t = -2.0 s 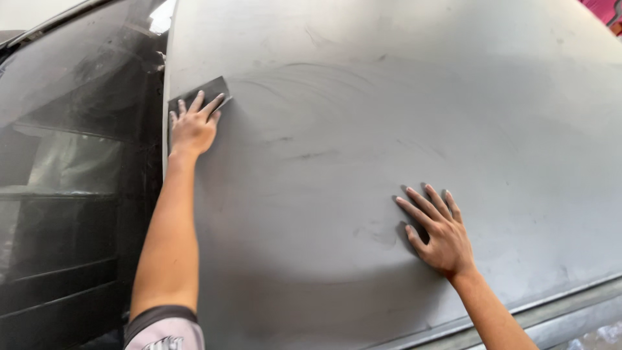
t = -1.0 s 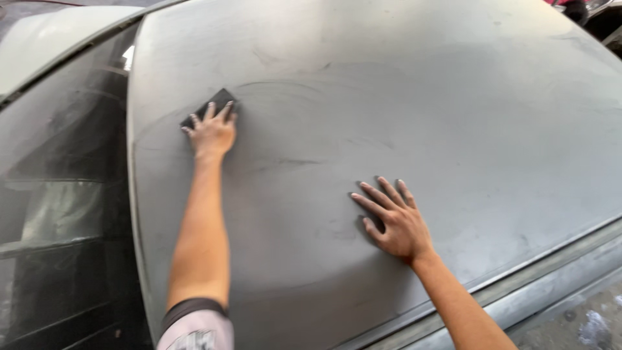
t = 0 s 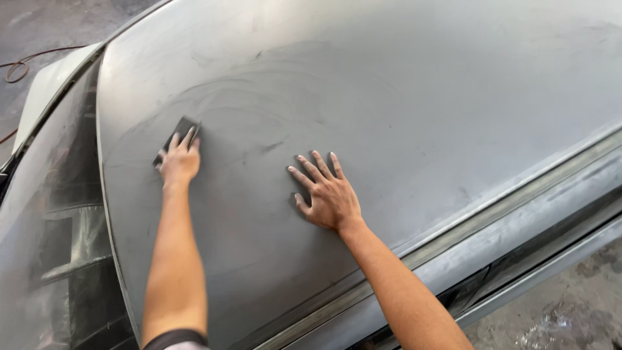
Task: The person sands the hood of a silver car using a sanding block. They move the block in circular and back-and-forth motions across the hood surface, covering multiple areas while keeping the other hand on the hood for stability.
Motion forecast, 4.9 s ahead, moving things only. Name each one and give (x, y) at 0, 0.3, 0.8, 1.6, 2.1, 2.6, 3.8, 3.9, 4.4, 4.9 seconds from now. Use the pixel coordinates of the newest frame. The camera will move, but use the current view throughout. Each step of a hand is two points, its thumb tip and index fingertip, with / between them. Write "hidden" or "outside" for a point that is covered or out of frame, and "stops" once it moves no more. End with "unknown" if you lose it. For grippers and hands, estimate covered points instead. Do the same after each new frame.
dark gray sanding block: (178, 142) (258, 151) (274, 146) (217, 130) (235, 106) (218, 110) (288, 113) (318, 93) (324, 95) (318, 93)
left hand: (203, 140)/(200, 129) (264, 170)/(266, 150) (282, 160)/(282, 141) (242, 138)/(242, 122) (264, 120)/(261, 101) (246, 114)/(239, 98) (306, 127)/(305, 107) (323, 107)/(325, 88) (337, 108)/(337, 90) (334, 105)/(334, 89)
right hand: (297, 197)/(292, 166) (296, 194)/(290, 163) (311, 179)/(307, 151) (335, 172)/(324, 147) (334, 171)/(325, 143) stops

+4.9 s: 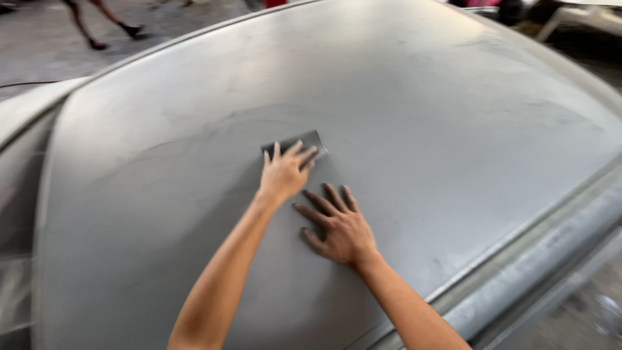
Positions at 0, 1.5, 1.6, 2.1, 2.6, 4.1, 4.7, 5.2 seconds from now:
dark gray sanding block: (294, 151) (298, 157) (247, 143) (221, 200) (244, 215) (295, 122) (244, 234) (253, 324)
left hand: (309, 163)/(309, 147) (307, 170)/(310, 151) (273, 155)/(271, 138) (258, 197)/(249, 181) (282, 220)/(274, 198) (320, 134)/(316, 124) (277, 241)/(272, 223) outside
right hand: (305, 230)/(297, 202) (310, 228)/(301, 200) (311, 227)/(301, 199) (318, 215)/(311, 200) (394, 254)/(386, 234) (397, 269)/(394, 237) (395, 251)/(396, 222) (273, 349)/(236, 338)

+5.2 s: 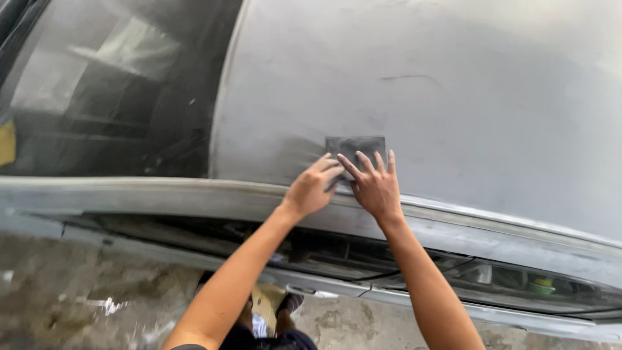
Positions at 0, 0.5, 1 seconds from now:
dark gray sanding block: (356, 157) (254, 175) (280, 165)
left hand: (329, 180)/(337, 168) (210, 171)/(211, 163) (218, 185)/(219, 181)
right hand: (354, 181)/(342, 156) (253, 196)/(236, 175) (279, 186)/(263, 167)

